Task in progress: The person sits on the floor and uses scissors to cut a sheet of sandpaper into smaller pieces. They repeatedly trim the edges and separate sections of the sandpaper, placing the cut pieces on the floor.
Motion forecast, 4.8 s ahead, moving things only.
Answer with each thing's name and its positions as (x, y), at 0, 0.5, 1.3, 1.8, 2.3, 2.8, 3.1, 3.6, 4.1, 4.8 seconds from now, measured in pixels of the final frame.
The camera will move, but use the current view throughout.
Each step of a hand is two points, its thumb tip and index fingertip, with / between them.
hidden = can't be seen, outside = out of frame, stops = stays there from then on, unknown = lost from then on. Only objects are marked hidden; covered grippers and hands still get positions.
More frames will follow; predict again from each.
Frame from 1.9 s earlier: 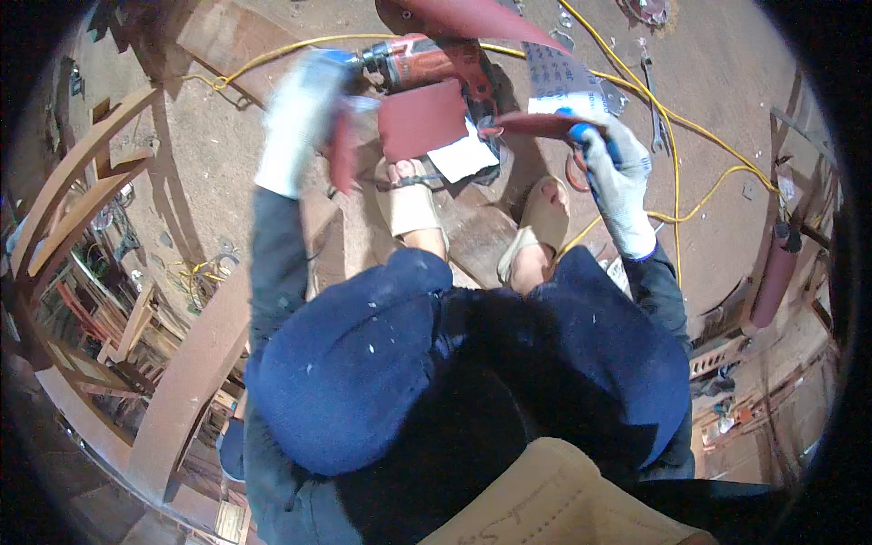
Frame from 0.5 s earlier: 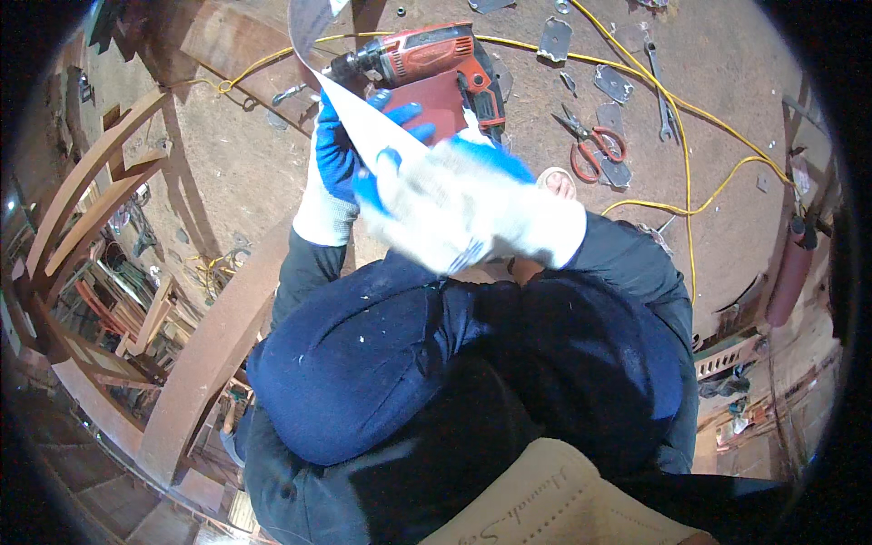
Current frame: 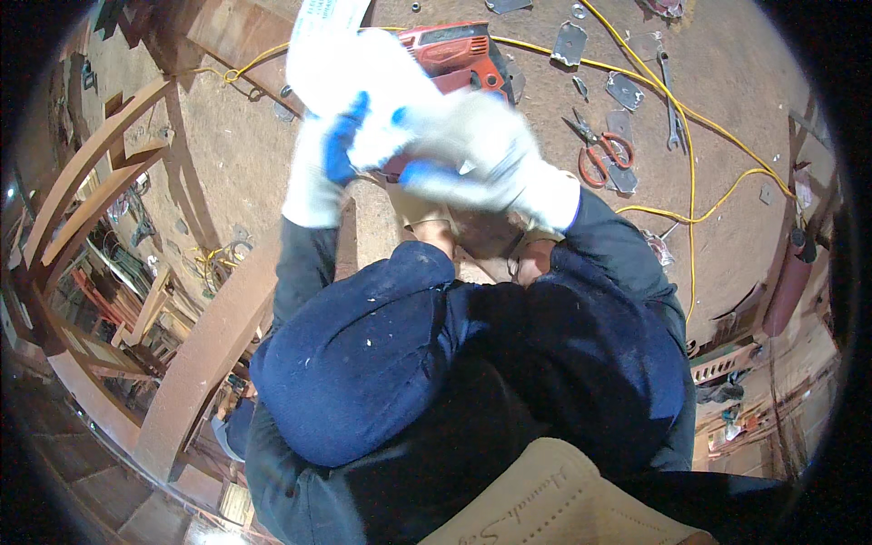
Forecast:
long sandpaper strip: (347, 68) (370, 102) (411, 66) (417, 75) (403, 73) (402, 83) (402, 93) (402, 99) (427, 98) (429, 86)
small sandpaper piece: (454, 99) (460, 89) (426, 151) (432, 164) (428, 147) (433, 151) (434, 159) (425, 164) (436, 160) (418, 148)
left hand: (359, 101)/(359, 82) (358, 118)/(351, 98) (372, 128)/(410, 115) (404, 134)/(422, 122) (398, 133)/(402, 119) (396, 137)/(407, 122) (382, 140)/(405, 123) (380, 147)/(398, 130) (413, 145)/(421, 131) (382, 132)/(400, 118)
right hand: (424, 171)/(411, 145) (477, 102)/(480, 87) (480, 177)/(447, 160) (486, 184)/(454, 173) (455, 149)/(476, 96) (458, 98)/(455, 82) (461, 101)/(458, 93) (454, 110)/(455, 99) (458, 111)/(475, 104) (442, 203)/(431, 187)

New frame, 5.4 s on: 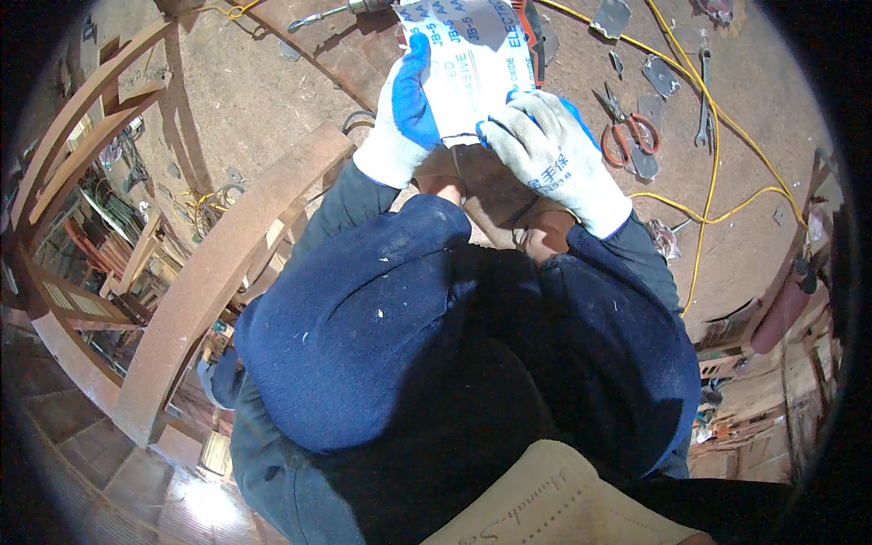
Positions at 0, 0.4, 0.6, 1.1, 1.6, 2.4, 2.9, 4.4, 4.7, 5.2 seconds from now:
long sandpaper strip: (456, 8) (455, 4) (499, 12) (428, 22) (392, 31) (378, 38) (400, 41) (411, 19) (450, 25) (474, 35)
small sandpaper piece: (473, 71) (476, 68) (486, 78) (405, 101) (372, 117) (356, 138) (371, 138) (407, 112) (450, 132) (458, 112)
red-handled scissors: (624, 134) (624, 134) (624, 134) (620, 122) (611, 126) (494, 115) (463, 125) (511, 70) (523, 83) (526, 102)
left hand: (419, 40)/(458, 28) (400, 36)/(454, 19) (448, 60)/(458, 38) (386, 83)/(382, 70) (346, 91)/(348, 77) (332, 116)/(333, 102) (345, 122)/(346, 103) (373, 87)/(351, 51) (437, 99)/(418, 41) (427, 71)/(444, 53)
right hand: (507, 148)/(489, 127) (511, 153)/(494, 131) (500, 166)/(484, 144) (636, 140)/(654, 118) (629, 139)/(635, 127) (501, 137)/(496, 112) (473, 134)/(455, 115) (506, 101)/(514, 63) (500, 132)/(514, 69) (502, 117)/(501, 114)

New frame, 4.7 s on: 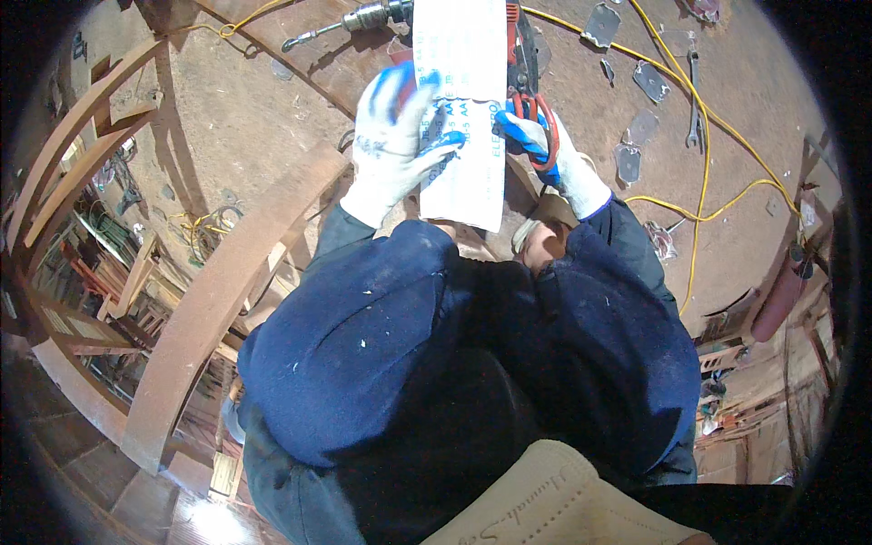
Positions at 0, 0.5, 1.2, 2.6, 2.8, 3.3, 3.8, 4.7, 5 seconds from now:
long sandpaper strip: (459, 52) (479, 59) (497, 136) (493, 120) (490, 123) (488, 119) (482, 144) (438, 14) (430, 10)
small sandpaper piece: (463, 161) (470, 141) (501, 45) (492, 33) (490, 34) (490, 30) (484, 43) (413, 96) (405, 95)
red-handled scissors: (529, 106) (532, 125) (552, 95) (548, 84) (544, 83) (543, 75) (553, 91) (532, 82) (508, 66)
left hand: (451, 130)/(434, 74) (438, 100)/(455, 82) (510, 10)/(522, 4) outside outside outside (467, 31)/(450, 25) (400, 88)/(413, 83) (392, 88)/(403, 79)
right hand: (508, 156)/(520, 94) (510, 141)/(506, 137) (532, 109)/(523, 107) (533, 87)/(532, 93) (529, 78)/(525, 85) (533, 75)/(523, 76) (521, 100)/(524, 104) (550, 100)/(526, 84) (531, 87)/(507, 69)

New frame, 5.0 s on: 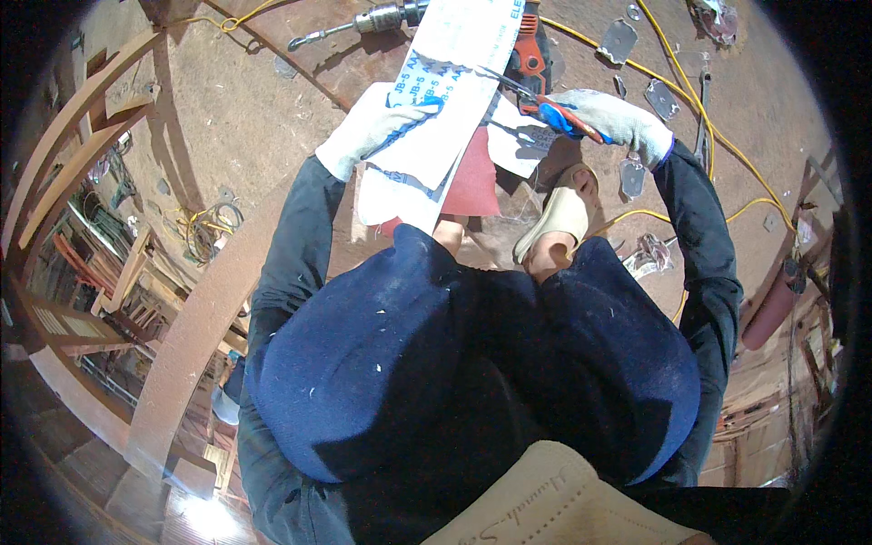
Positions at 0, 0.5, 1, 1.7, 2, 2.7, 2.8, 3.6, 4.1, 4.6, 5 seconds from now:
long sandpaper strip: (463, 34) (483, 39) (494, 1) (558, 57) (555, 126) (541, 189) (548, 184) (535, 179) (504, 175) (522, 179) (518, 189)
small sandpaper piece: (433, 125) (450, 128) (502, 100) (564, 179) (672, 110) (532, 56) (533, 45) (531, 46) (507, 48) (526, 52) (517, 63)
red-handled scissors: (540, 101) (551, 104) (594, 127) (630, 185) (691, 174) (618, 58) (619, 55) (610, 69) (599, 61) (634, 41) (595, 9)
left hand: (420, 117)/(430, 107) (438, 120)/(449, 111) (483, 92)/(492, 82) (491, 69)/(551, 76) (549, 110)/(556, 103) (530, 128)/(539, 117) (535, 125)/(542, 115) (491, 97)/(528, 102) (457, 25)/(492, 33) (501, 36)/(504, 32) (498, 43)/(506, 39)
right hand: (562, 126)/(537, 103) (575, 132)/(554, 112) (570, 135)/(568, 124) (603, 202)/(613, 190) (661, 185)/(658, 162) (591, 70)/(598, 60) (588, 65)/(602, 53) (581, 74)/(589, 58) (555, 90)/(552, 71) (585, 43)/(583, 34) (549, 39)/(544, 22)

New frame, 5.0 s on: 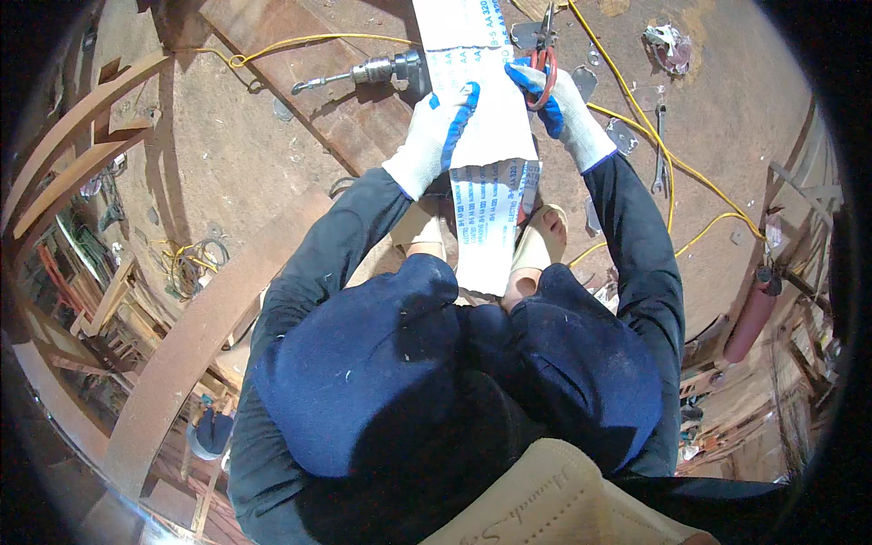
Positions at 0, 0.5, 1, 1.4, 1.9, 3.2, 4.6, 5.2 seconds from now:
long sandpaper strip: (485, 204) (398, 29) (396, 26) (403, 29) (422, 29) (498, 87) (526, 180) (524, 154)
small sandpaper piece: (484, 106) (416, 105) (410, 104) (418, 106) (440, 104) (502, 190) (549, 94) (519, 64)
red-handled scissors: (544, 60) (506, 53) (477, 45) (491, 49) (509, 83) (548, 189) (606, 72) (556, 61)
left hand: (471, 91)/(477, 88) (399, 91)/(406, 97) (395, 96)/(397, 96) (405, 94)/(410, 95) (424, 95)/(431, 90) (477, 144)/(485, 148) (502, 115)/(516, 113) (516, 84)/(515, 81)
right hand: (508, 87)/(505, 73) (514, 69)/(514, 66) (487, 59)/(489, 53) (494, 63)/(511, 62) (486, 93)/(496, 101) (525, 204)/(548, 191) (598, 65)/(591, 67) (543, 34)/(554, 36)

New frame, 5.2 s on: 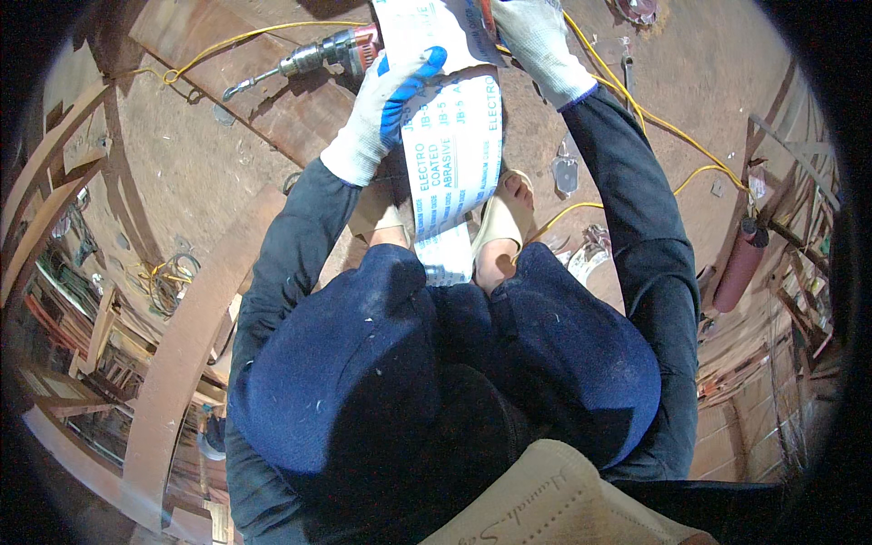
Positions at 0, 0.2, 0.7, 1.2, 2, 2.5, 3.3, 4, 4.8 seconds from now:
long sandpaper strip: (454, 143) (441, 137) (435, 128) (428, 130) (411, 168) (372, 184) (360, 173) (361, 169) (447, 185)
small sandpaper piece: (436, 30) (418, 36) (415, 27) (408, 30) (396, 55) (364, 80) (359, 69) (369, 64) (411, 70)
red-handled scissors: (488, 19) (500, 21) (494, 25) (489, 28) (466, 66) (495, 20) outside outside (479, 79)
left hand: (432, 57)/(435, 52) (419, 66)/(418, 58) (408, 63)/(413, 56) (400, 66)/(401, 57) (376, 20)/(391, 20) (347, 52)/(351, 55) (342, 44)/(348, 40) (351, 39)/(362, 40) (347, 35)/(382, 28)
right hand: outside (456, 12)/(468, 11) (453, 34)/(465, 35) (447, 35)/(458, 36) (429, 84)/(450, 80) (496, 39)/(486, 24) outside (499, 12)/(500, 8) (439, 92)/(454, 74)

